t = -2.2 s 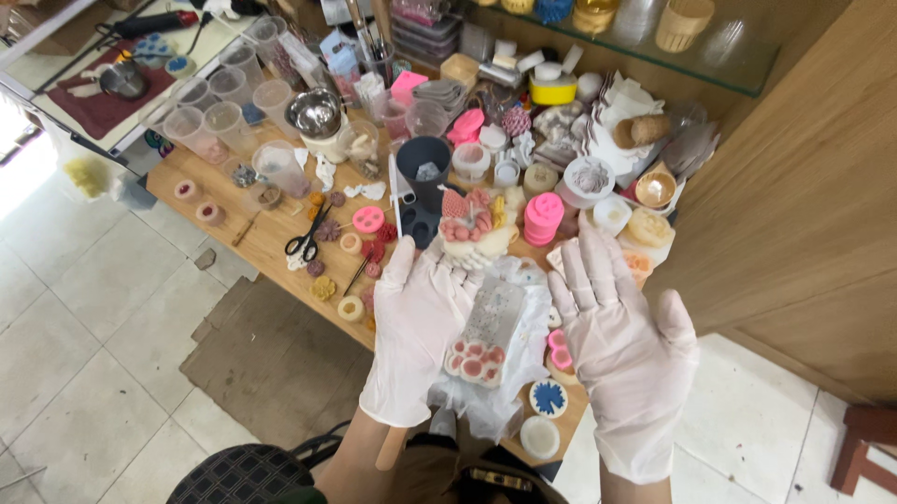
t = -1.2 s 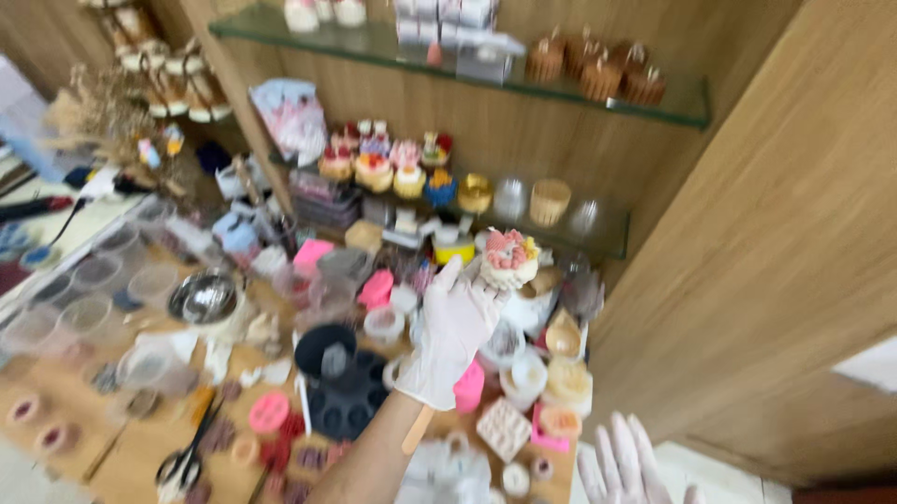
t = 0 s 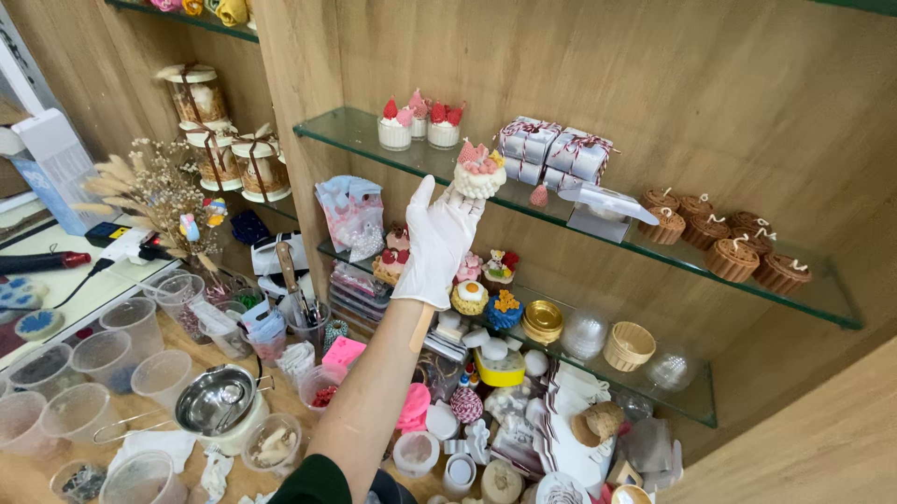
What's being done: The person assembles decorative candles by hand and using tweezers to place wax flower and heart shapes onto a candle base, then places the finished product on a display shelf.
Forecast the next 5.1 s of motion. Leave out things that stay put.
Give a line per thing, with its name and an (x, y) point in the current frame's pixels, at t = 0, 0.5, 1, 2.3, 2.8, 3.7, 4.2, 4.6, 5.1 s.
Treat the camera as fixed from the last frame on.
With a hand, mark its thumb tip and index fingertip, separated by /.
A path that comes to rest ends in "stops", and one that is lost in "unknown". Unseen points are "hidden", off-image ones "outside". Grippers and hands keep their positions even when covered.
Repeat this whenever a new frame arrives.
white cupcake candle with pink decorations: (479, 171) (459, 171) (459, 169) (450, 159) (446, 161) hidden hidden hidden hidden
left hand: (425, 177)/(468, 169) (421, 186)/(440, 174) (404, 181)/(446, 170) (436, 183)/(430, 180) (416, 208)/(427, 219) outside outside outside outside
right hand: (604, 399)/(585, 371) (527, 277)/(524, 251) (471, 224)/(467, 213) (469, 249)/(465, 253) (517, 220)/(484, 241) outside outside outside outside

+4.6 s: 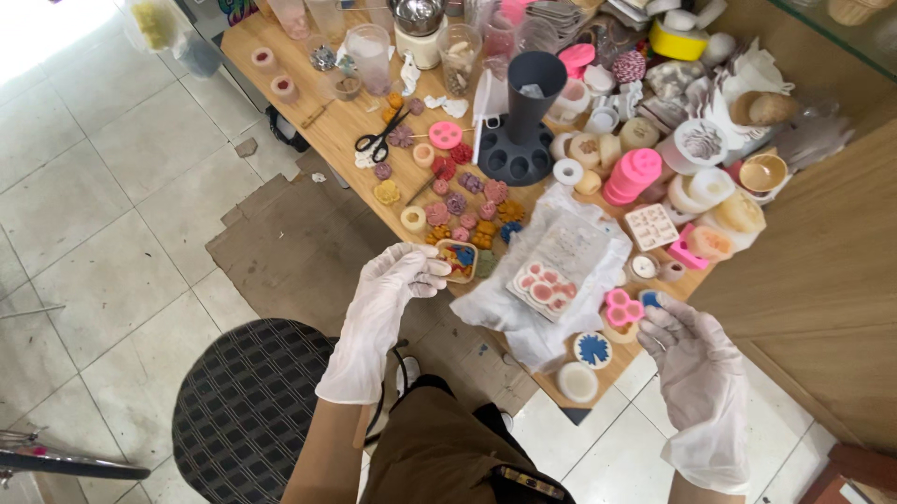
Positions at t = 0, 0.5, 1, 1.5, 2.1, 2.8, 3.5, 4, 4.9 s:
yellow utility knife: outside outside outside outside outside outside outside outside (301, 47)
left hand: (415, 251)/(429, 252) (365, 166)/(378, 168) (363, 139)/(375, 144) (404, 25)/(414, 32) outside outside outside outside (311, 7)/(335, 34)
right hand: (707, 315)/(666, 302) (632, 252)/(614, 244) (614, 164)/(599, 158) (613, 166)/(610, 155) (500, 83)/(496, 83) (402, 41)/(401, 39) outside outside (314, 119)/(335, 95)

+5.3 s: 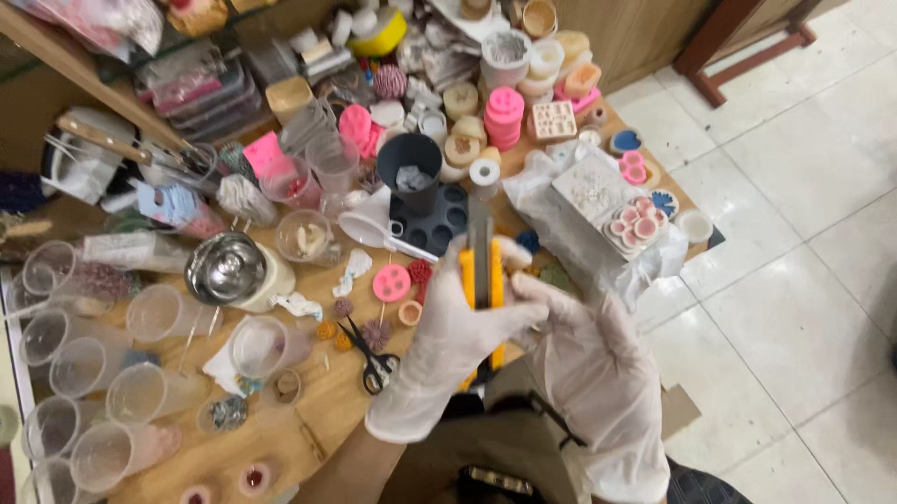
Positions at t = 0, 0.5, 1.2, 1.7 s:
yellow utility knife: (482, 291) (511, 210) (603, 200) (607, 188)
left hand: (537, 308)/(511, 256) (553, 203)/(530, 182) (575, 176)/(570, 170) (587, 163)/(584, 155)
right hand: (622, 293)/(517, 287) (673, 187)/(598, 205) (738, 128)/(685, 123) (730, 125)/(671, 122)

